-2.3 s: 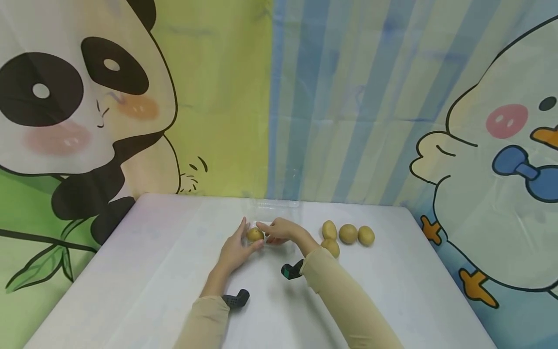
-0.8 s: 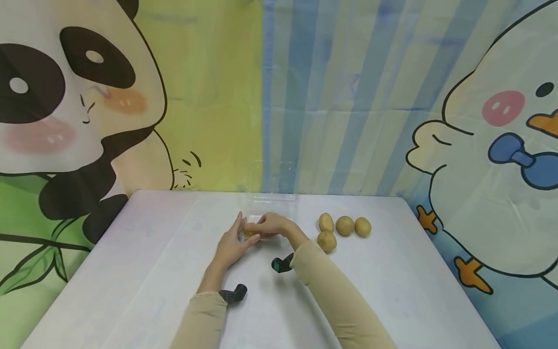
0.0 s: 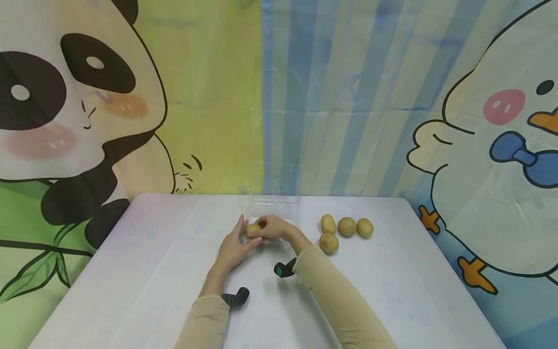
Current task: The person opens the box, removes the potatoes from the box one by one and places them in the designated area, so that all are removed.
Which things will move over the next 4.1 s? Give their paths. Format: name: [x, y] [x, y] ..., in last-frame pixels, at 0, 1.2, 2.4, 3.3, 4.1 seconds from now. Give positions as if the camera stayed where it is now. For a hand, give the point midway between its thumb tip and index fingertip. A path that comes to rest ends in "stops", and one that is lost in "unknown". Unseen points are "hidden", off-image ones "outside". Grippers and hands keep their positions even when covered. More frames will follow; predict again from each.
small yellow potato: [254, 231] [258, 222] [276, 218] [295, 221] [322, 219]
right hand: [248, 231] [253, 220] [271, 217] [292, 219] [319, 218]

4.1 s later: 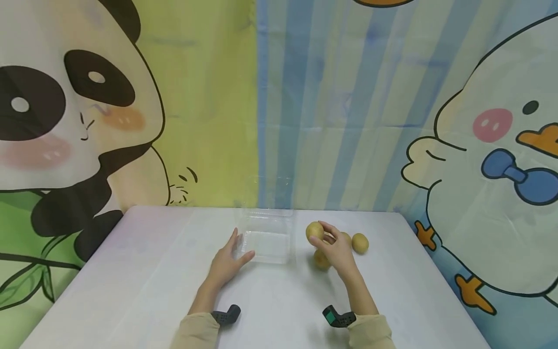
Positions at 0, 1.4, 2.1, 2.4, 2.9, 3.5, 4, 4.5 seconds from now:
small yellow potato: [315, 232] [344, 239] [349, 252] [348, 255] [346, 259] stops
right hand: [312, 231] [342, 236] [347, 251] [346, 255] [344, 259] stops

